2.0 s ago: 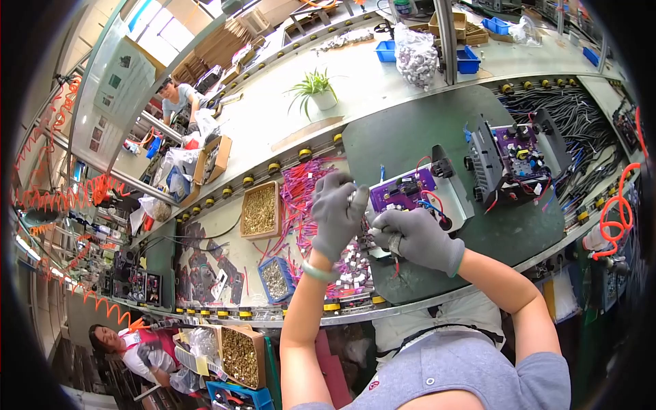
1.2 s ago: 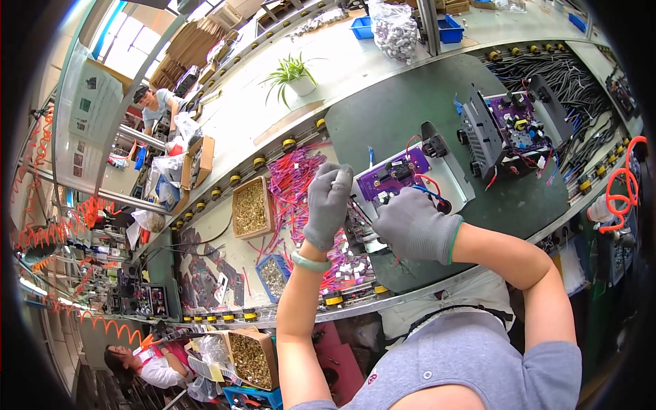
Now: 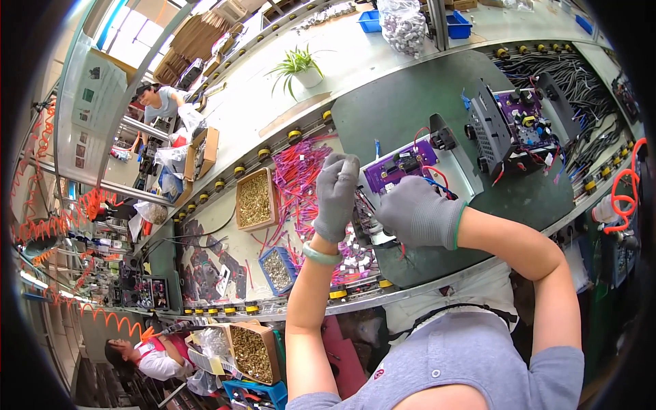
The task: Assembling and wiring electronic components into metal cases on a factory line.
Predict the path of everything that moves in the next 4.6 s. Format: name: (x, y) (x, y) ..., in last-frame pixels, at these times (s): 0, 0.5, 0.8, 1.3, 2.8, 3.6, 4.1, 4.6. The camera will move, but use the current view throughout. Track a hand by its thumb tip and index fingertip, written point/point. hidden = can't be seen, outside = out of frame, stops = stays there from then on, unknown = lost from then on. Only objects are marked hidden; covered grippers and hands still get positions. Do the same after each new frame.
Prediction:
left hand: (353, 161)/(359, 173) (356, 160)/(361, 172) (351, 161)/(358, 175) (348, 163)/(357, 180) (361, 191)/(358, 189) (355, 220)/(359, 187) (358, 216)/(358, 186) (372, 194)/(364, 191)
right hand: (401, 224)/(402, 220) (402, 227)/(405, 224) (398, 238)/(400, 232) (390, 230)/(395, 224) (368, 201)/(367, 195) (382, 189)/(379, 184) (379, 192)/(380, 187) (382, 206)/(383, 200)

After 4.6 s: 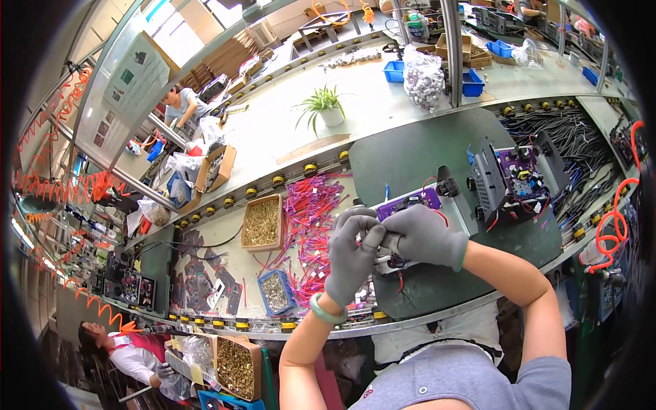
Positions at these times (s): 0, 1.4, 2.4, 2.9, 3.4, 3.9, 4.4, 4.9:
left hand: (382, 228)/(375, 224) (384, 255)/(362, 223) (341, 219)/(336, 220) (390, 218)/(391, 214) (391, 224)/(387, 222) (385, 232)/(368, 227) (371, 215)/(377, 210) (359, 208)/(355, 207)
right hand: (388, 240)/(389, 235) (386, 225)/(384, 234) (430, 216)/(428, 208) (425, 213)/(423, 205) (426, 210)/(423, 205) (427, 220)/(423, 212) (420, 217)/(418, 213) (376, 214)/(379, 212)

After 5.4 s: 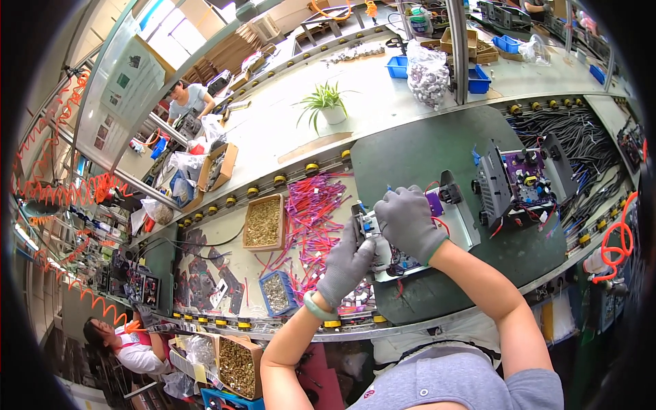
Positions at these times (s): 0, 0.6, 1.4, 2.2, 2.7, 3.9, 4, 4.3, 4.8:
bunch of red and purple wires: hidden hidden (320, 243) (323, 199) (423, 195) (428, 213) stops
left hand: (369, 241)/(356, 214) (369, 242)/(358, 217) (328, 245)/(325, 235) (326, 194)/(325, 192) (412, 199)/(408, 195) (422, 223)/(420, 221) (422, 224)/(419, 221) (423, 227)/(421, 225) (424, 230)/(415, 225)
right hand: (386, 218)/(385, 218) (382, 218)/(382, 219) (448, 218)/(444, 207) (442, 209)/(440, 190) (441, 202)/(440, 197) (439, 225)/(443, 217) (439, 225)/(442, 217) (438, 224)/(441, 215) (436, 230)/(435, 219)

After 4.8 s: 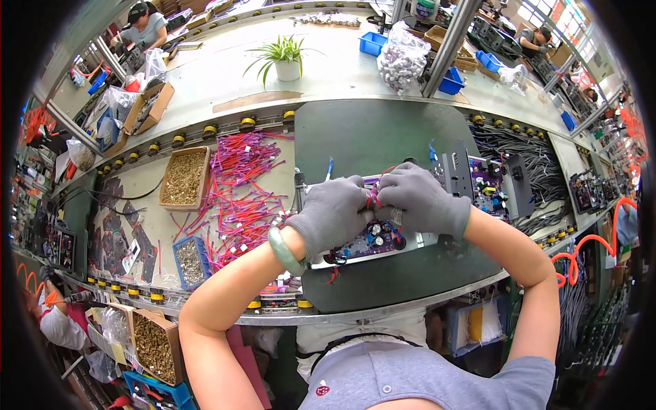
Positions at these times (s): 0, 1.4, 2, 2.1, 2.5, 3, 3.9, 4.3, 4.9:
bunch of red and purple wires: (374, 198) (372, 188) (367, 191) (359, 187) (366, 193) (363, 192) (401, 187) (391, 181) (400, 180)
left hand: (370, 216)/(360, 208) (373, 201)/(364, 194) (364, 205)/(360, 198) (364, 204)/(361, 199) (363, 207)/(360, 201) (362, 211)/(361, 203) (409, 197)/(402, 191) (384, 189)/(376, 191) (392, 187)/(384, 187)
right hand: (384, 218)/(385, 206) (387, 202)/(394, 198) (384, 205)/(389, 197) (383, 207)/(388, 199) (382, 208)/(387, 200) (380, 208)/(386, 200) (425, 192)/(428, 184) (414, 193)/(411, 173) (420, 181)/(413, 166)

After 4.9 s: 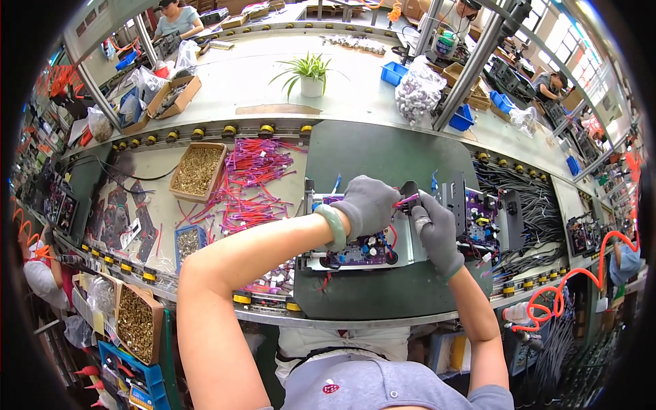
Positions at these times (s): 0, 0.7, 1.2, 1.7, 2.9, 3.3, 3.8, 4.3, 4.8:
metal case with purple circuit board: (480, 217) (480, 217) (480, 217) (480, 217) (480, 217) (480, 217) (480, 217) (469, 220) (399, 214)
bunch of red and purple wires: (400, 203) (394, 209) (382, 203) (377, 221) (352, 218) (350, 220) (361, 208) (248, 203) (248, 203)
left hand: (391, 208)/(384, 207) (387, 208)/(380, 207) (384, 206)/(381, 201) (393, 212)/(396, 207) (374, 207)/(372, 207) (372, 208)/(371, 206) (392, 205)/(389, 199) (451, 223)/(435, 176) (348, 207)/(337, 205)
right hand: (417, 205)/(413, 191) (412, 210)/(411, 190) (405, 216)/(408, 195) (404, 212)/(408, 186) (401, 216)/(409, 189) (399, 220)/(407, 193) (408, 223)/(413, 198) (493, 217)/(496, 216) (444, 214)/(440, 206)

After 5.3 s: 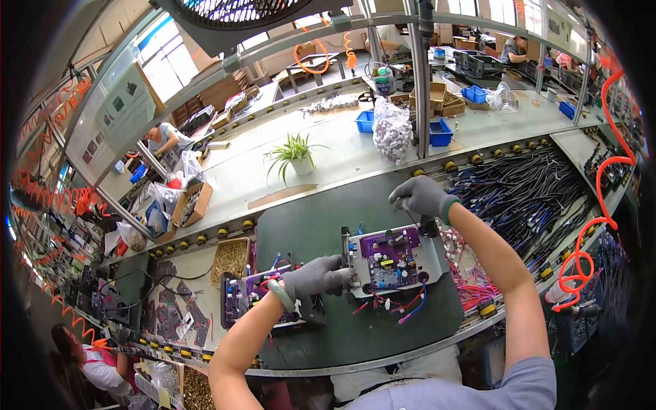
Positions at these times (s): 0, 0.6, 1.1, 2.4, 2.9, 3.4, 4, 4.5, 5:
left hand: (353, 271)/(353, 272) (357, 269)/(348, 269) (359, 268)/(347, 271) (405, 274)/(405, 251) (409, 253)/(403, 252) (402, 315)/(391, 310) (399, 311)/(392, 308) (404, 313)/(397, 312) (407, 312)/(399, 312)
right hand: (399, 206)/(393, 206) (397, 219)/(388, 218) (406, 219)/(399, 219) (431, 287)/(425, 280) (419, 251)/(418, 247) (415, 251)/(417, 253) (413, 256)/(415, 254) (413, 254)/(414, 253) (408, 263)/(404, 261)

